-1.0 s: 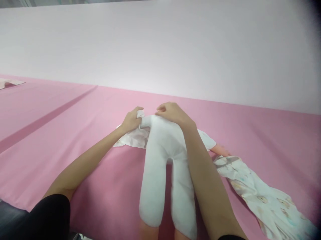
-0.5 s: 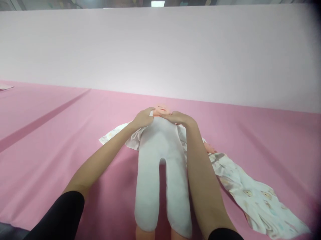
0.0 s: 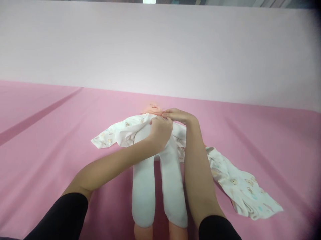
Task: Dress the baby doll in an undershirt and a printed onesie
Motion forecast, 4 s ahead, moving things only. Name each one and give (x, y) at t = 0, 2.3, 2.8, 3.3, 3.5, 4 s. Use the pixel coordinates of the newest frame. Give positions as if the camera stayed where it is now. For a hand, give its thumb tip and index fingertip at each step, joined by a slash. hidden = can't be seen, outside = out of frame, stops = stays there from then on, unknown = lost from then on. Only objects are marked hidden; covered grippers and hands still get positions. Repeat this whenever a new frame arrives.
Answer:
left hand: (164, 126)/(166, 119) (199, 127)/(198, 107) (190, 122)/(203, 112) (179, 121)/(188, 110) (177, 121)/(184, 111) (178, 125)/(183, 117)

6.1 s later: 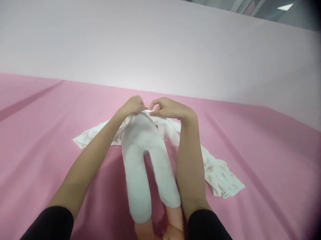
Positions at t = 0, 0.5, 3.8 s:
baby doll: (144, 143) (143, 141) (138, 162)
printed long-sleeved baby shirt: (146, 115) (137, 117) (110, 142)
printed baby pants: (218, 175) (218, 175) (175, 92)
left hand: (146, 111)/(143, 111) (134, 109)/(132, 105) (138, 75)/(126, 75)
right hand: (152, 115)/(151, 113) (139, 119)/(140, 116) (194, 70)/(201, 35)

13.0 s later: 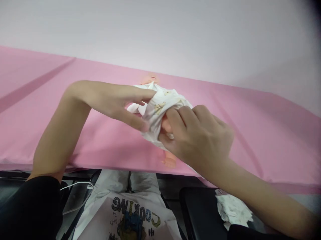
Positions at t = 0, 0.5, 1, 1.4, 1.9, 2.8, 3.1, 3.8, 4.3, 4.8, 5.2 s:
baby doll: (156, 115) (156, 107) (160, 110) (155, 101) stops
printed baby pants: (163, 110) (158, 120) (163, 132) (167, 138) (168, 135) (165, 132) (166, 134) (166, 136) (162, 136) (166, 134) (166, 138)
left hand: (152, 123)/(155, 102) (134, 123)/(136, 116) (151, 127)/(148, 123) (173, 118)/(166, 123) (163, 115)/(153, 115) (165, 116)/(166, 114) (166, 124)/(164, 123) (166, 115)/(166, 117) (166, 126)/(166, 122) (170, 126)/(166, 125) (173, 131)/(167, 128)
right hand: (170, 119)/(169, 122) (142, 138)/(138, 141) (149, 147)/(137, 150) (174, 124)/(166, 117) (170, 113)/(174, 115) (165, 112)/(165, 110) (164, 113)/(165, 117) (167, 122)/(159, 117) (167, 126)/(158, 119) (169, 116)/(161, 111) (171, 126)/(163, 118)

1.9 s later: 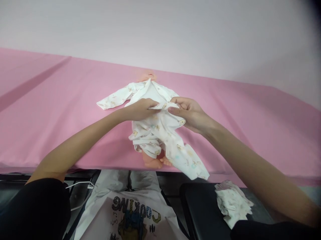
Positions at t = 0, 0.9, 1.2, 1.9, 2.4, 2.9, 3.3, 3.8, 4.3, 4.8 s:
printed baby pants: (166, 133) (163, 131) (163, 132) (163, 135) (159, 135) (164, 132) (163, 136) (163, 139) (164, 136) (166, 134)
left hand: (160, 113)/(150, 113) (161, 114)/(163, 112) (163, 122)/(161, 121) (163, 113)/(163, 115) (163, 124)/(163, 121) (167, 124)/(163, 123) (170, 129)/(164, 126) (168, 129)/(168, 128) (168, 129)/(170, 125) (175, 133)/(175, 127)
right hand: (166, 110)/(171, 112) (162, 110)/(162, 108) (161, 111)/(162, 115) (164, 120)/(156, 115) (164, 124)/(155, 118) (166, 113)/(158, 109) (168, 124)/(160, 116) (169, 141)/(159, 130) (174, 136)/(169, 133) (171, 120)/(168, 121)

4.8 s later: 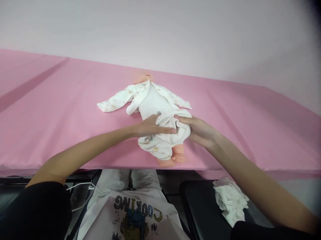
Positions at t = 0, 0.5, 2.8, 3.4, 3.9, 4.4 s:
baby doll: (153, 108) (153, 108) (159, 102) (159, 105) (159, 104) hidden
printed baby pants: (167, 133) (169, 136) (192, 144) (181, 140) (179, 139) (175, 138)
left hand: (175, 132)/(175, 126) (175, 132)/(177, 126) (180, 123)/(193, 128) (179, 132)/(182, 129) (181, 127)/(178, 129) unknown
right hand: (172, 119)/(168, 120) (173, 133)/(171, 131) (212, 145)/(206, 137) (201, 132)/(204, 126) (197, 148)/(191, 143) (194, 133)/(185, 128)

